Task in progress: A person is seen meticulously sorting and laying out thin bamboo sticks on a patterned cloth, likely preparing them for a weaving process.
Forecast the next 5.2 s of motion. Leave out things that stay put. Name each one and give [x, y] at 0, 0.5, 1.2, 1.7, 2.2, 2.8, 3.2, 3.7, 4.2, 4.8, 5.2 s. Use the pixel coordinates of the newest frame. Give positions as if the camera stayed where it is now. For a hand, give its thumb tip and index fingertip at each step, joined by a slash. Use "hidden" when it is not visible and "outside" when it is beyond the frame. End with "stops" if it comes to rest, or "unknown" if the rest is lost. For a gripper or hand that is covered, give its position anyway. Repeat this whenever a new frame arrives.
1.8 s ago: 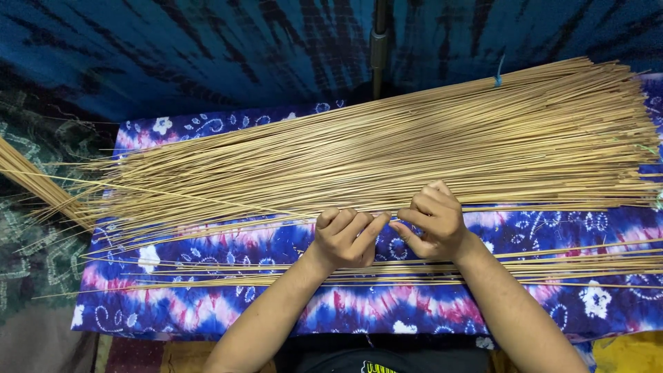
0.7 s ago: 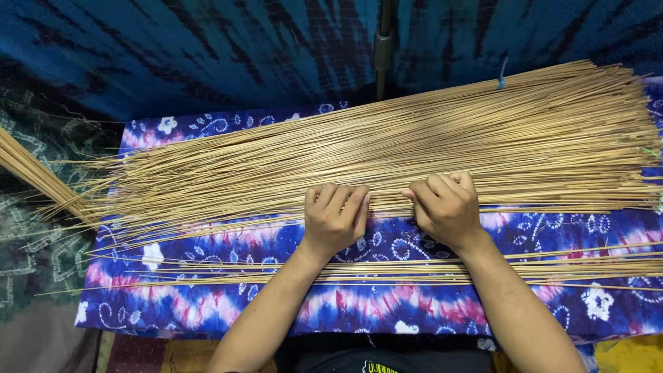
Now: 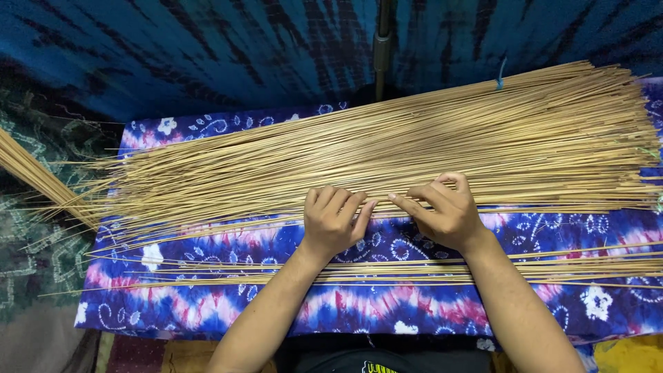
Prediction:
thin bamboo stick: [223, 207] [237, 206] [252, 202] stops
left hand: [372, 201]/[365, 196] [358, 188]/[350, 189] [356, 187]/[349, 187] [355, 186]/[351, 183] [358, 187]/[354, 185] stops
right hand: [414, 201]/[393, 197] [436, 176]/[426, 170] [439, 173]/[432, 174] [438, 170]/[436, 167] [442, 174]/[442, 172] [436, 177]/[436, 175] [443, 174]/[439, 173] [443, 175]/[440, 172] [438, 178]/[439, 171] [438, 171]/[444, 164] [424, 178]/[426, 177]

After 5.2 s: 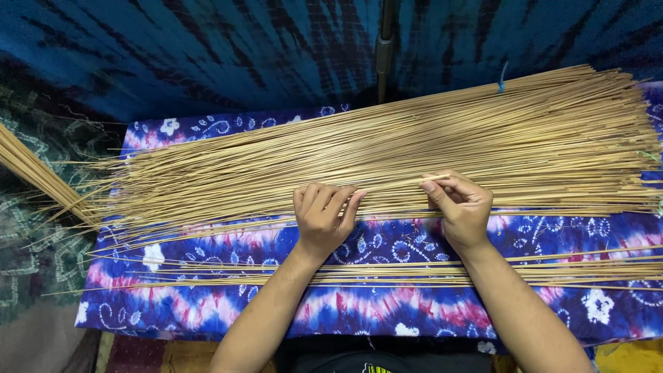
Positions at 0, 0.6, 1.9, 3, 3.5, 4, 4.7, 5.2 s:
thin bamboo stick: [254, 203] [254, 204] [252, 204] [334, 185] [362, 182] [458, 165] [594, 165] [603, 155]
left hand: [361, 190]/[356, 187] [358, 188]/[353, 187] [359, 190]/[354, 187] [354, 187]/[353, 187] [344, 184]/[347, 183] [348, 195]/[359, 192] [333, 214]/[347, 211] [314, 187]/[331, 184]
right hand: [425, 180]/[427, 179] [440, 171]/[445, 165] [442, 175]/[436, 175] [521, 153]/[512, 160] [516, 152]/[509, 158] [470, 153]/[463, 160] [631, 159]/[620, 158] [555, 135]/[563, 147]

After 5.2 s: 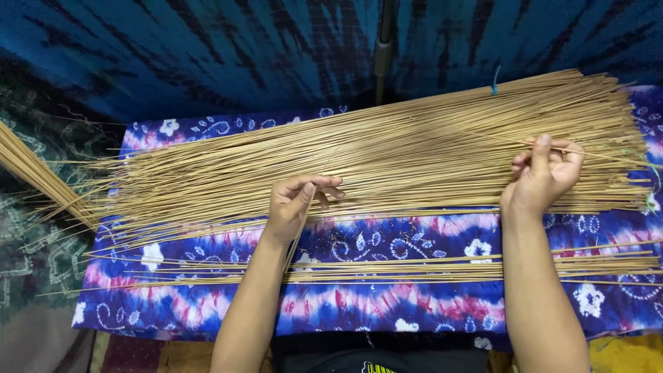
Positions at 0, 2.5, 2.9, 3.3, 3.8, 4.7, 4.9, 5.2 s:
thin bamboo stick: [590, 154] hidden hidden [409, 181] [410, 168] [372, 191] [379, 207] [392, 220]
left hand: [316, 185]/[332, 183] [328, 176]/[328, 155] [319, 177]/[315, 156] [288, 208]/[300, 159] [244, 182]/[257, 156] [326, 215]/[354, 195] [348, 244]/[391, 218] [375, 256]/[421, 246]

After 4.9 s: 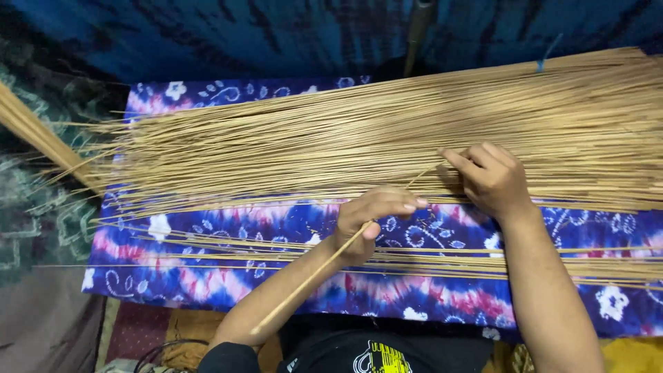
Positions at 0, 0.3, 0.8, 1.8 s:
thin bamboo stick: [399, 193] [414, 209] [421, 216] [410, 214]
left hand: [367, 236]/[415, 209] [399, 255]/[449, 244] [418, 282]/[452, 275] [413, 275]/[443, 267]
right hand: [468, 164]/[445, 155] [470, 164]/[443, 158] [431, 193]/[432, 165] [425, 192]/[428, 170]

